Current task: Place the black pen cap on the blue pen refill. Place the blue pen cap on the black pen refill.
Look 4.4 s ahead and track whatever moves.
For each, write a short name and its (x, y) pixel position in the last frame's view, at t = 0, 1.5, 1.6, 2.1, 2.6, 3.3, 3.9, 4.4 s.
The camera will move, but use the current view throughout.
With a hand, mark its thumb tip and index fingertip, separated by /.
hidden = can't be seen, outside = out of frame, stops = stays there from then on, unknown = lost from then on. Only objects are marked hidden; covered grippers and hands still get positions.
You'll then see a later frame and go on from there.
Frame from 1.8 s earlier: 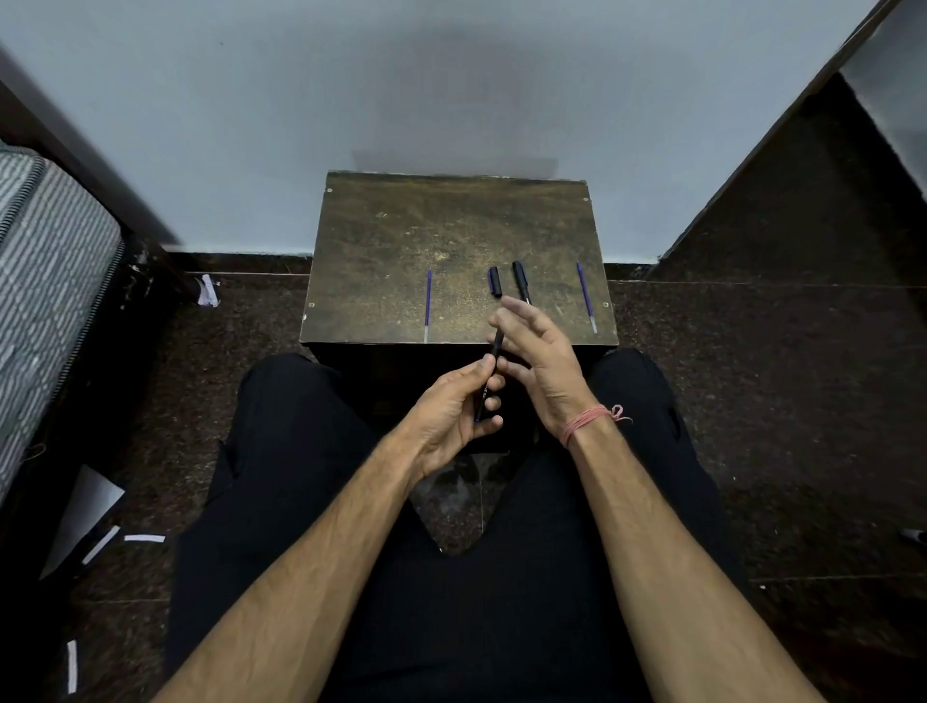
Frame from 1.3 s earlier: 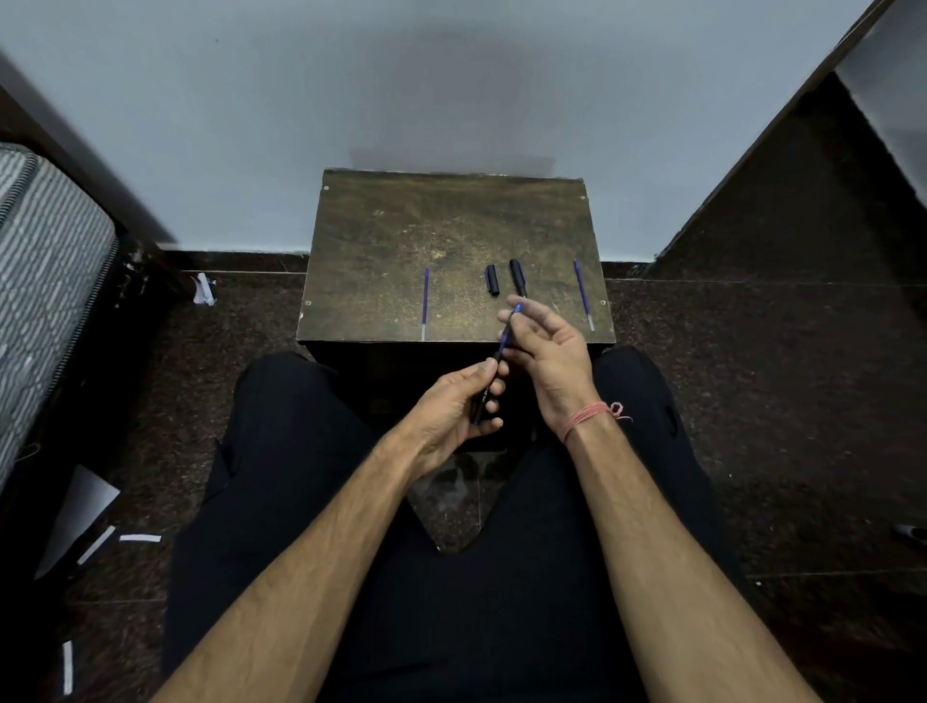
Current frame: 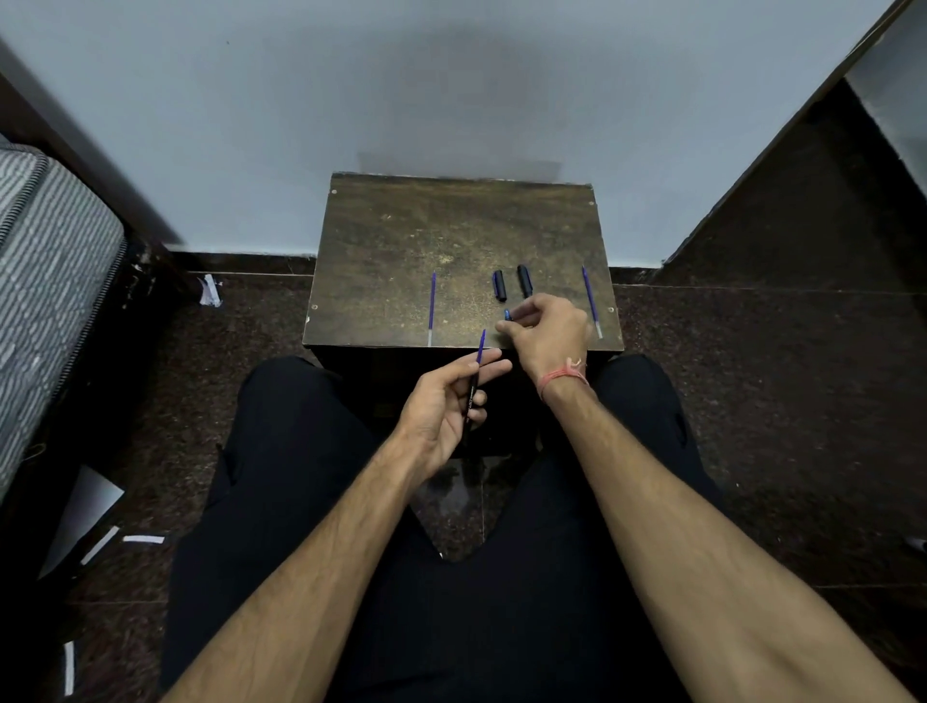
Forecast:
black pen barrel: (472, 397) (493, 383) (493, 381) (492, 379) (497, 367) (495, 361) (465, 349) (414, 342)
blue pen refill: (481, 349) (519, 340) (522, 337) (533, 326) (602, 296) (594, 285) (590, 292) (590, 292)
left hand: (477, 367)/(499, 357) (499, 370)/(501, 363) (498, 365)/(509, 377) (492, 365)/(509, 368) (497, 367)/(512, 355) (494, 366)/(508, 352) (463, 352)/(478, 340) (412, 347)/(427, 336)
right hand: (497, 323)/(511, 320) (524, 321)/(519, 321) (531, 315)/(528, 315) (534, 318)/(540, 300) (600, 281)/(609, 282) (587, 288)/(595, 281) (533, 301)/(531, 292) (440, 363)/(421, 327)

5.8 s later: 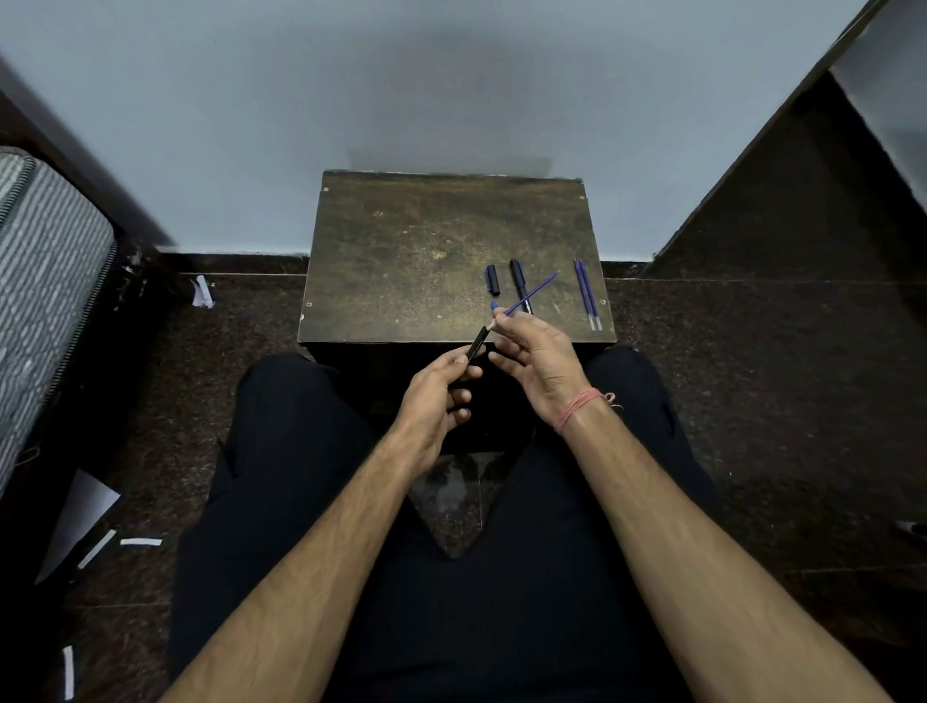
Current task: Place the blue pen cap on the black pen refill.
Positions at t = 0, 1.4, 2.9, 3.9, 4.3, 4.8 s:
black pen barrel: (466, 359) (473, 360) (465, 362) (475, 377) stops
blue-tipped pen grip section: (495, 309) hidden (502, 338) (537, 309) stops
blue pen refill: (523, 300) (503, 286) (485, 315) (512, 338) stops
left hand: (464, 359)/(483, 348) (467, 358)/(491, 349) (461, 363)/(482, 353) (470, 369)/(492, 369) stops
right hand: (496, 320)/(495, 315) (493, 318)/(494, 317) (506, 346)/(504, 342) (538, 307)/(529, 306) (532, 310)/(525, 308) (530, 311)/(522, 309)

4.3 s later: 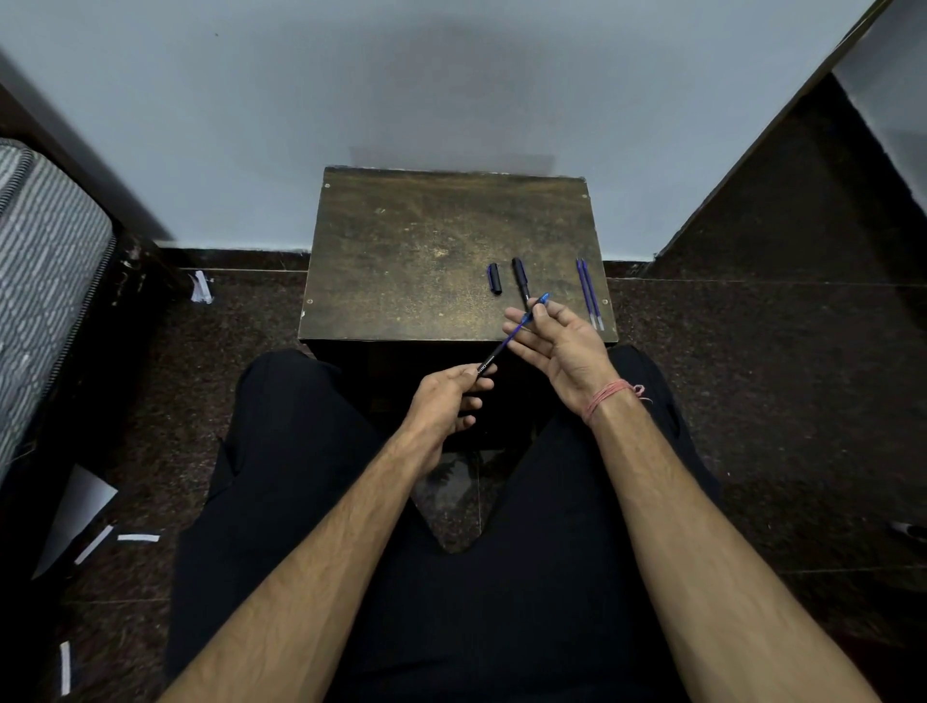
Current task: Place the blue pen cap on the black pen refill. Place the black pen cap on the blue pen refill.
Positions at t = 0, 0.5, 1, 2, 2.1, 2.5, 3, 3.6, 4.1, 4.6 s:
black pen barrel: (477, 377) (480, 374) (490, 368) (494, 370) (494, 368) (497, 370) (502, 374) (481, 352) (479, 358) (479, 366)
blue-tipped pen grip section: (535, 309) (533, 309) (517, 320) (525, 324) (522, 315) (520, 318) (517, 328) (484, 305) (494, 313) (505, 329)
dark pen cap with blue clip: (494, 278) (494, 278) (494, 278) (494, 278) (494, 278) (494, 278) (494, 278) (490, 275) (528, 300) (532, 304)
left hand: (471, 368)/(493, 368) (478, 363)/(498, 365) (491, 359)/(504, 359) (497, 362)/(511, 359) (495, 360)/(509, 357) (499, 360)/(514, 357) (504, 383)/(504, 378) (481, 362)/(496, 357) (476, 366)/(491, 357) (472, 373)/(487, 362)
right hand: (534, 309)/(527, 307) (532, 310)/(524, 308) (515, 316)/(510, 312) (523, 300)/(527, 314) (529, 298)/(509, 305) (516, 311)/(514, 309) (507, 324)/(503, 322) (505, 287)/(488, 282) (526, 297)/(538, 283) (531, 305)/(529, 289)

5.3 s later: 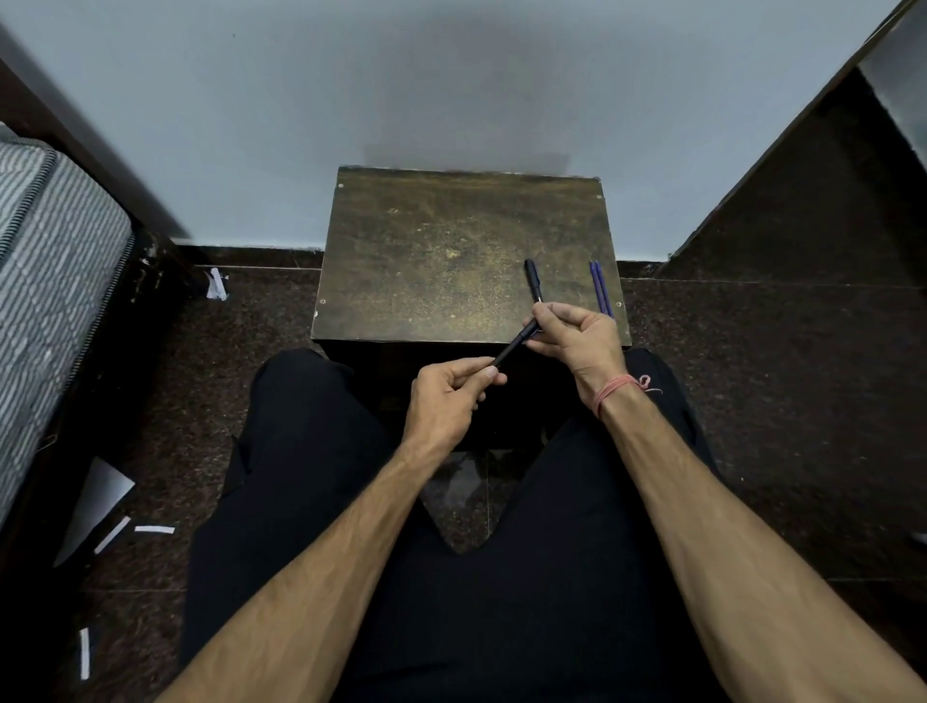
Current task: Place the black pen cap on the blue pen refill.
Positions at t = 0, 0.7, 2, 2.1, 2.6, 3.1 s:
black pen barrel: (490, 367) (473, 319) (482, 307) (482, 307) (468, 299) (466, 299)
blue pen refill: (604, 290) (604, 290) (604, 290) (604, 290) (547, 283) (547, 283)
blue pen refill: (598, 290) (598, 290) (598, 290) (598, 290) (544, 283) (543, 283)
dark pen cap with blue clip: (530, 329) (492, 275) (491, 271) (491, 270) (472, 262) (467, 262)
capped black pen: (536, 290) (538, 295) (496, 294) (496, 293) (482, 286) (478, 285)
left hand: (489, 368)/(494, 357) (466, 331)/(465, 329) (488, 316)/(473, 310) (488, 315)/(473, 310) (475, 309)/(465, 301) (480, 309)/(466, 301)
right hand: (537, 310)/(534, 315) (540, 308)/(544, 299) (534, 303)/(532, 291) (582, 284)/(587, 267) (537, 307)/(539, 291) (541, 296)/(539, 295)

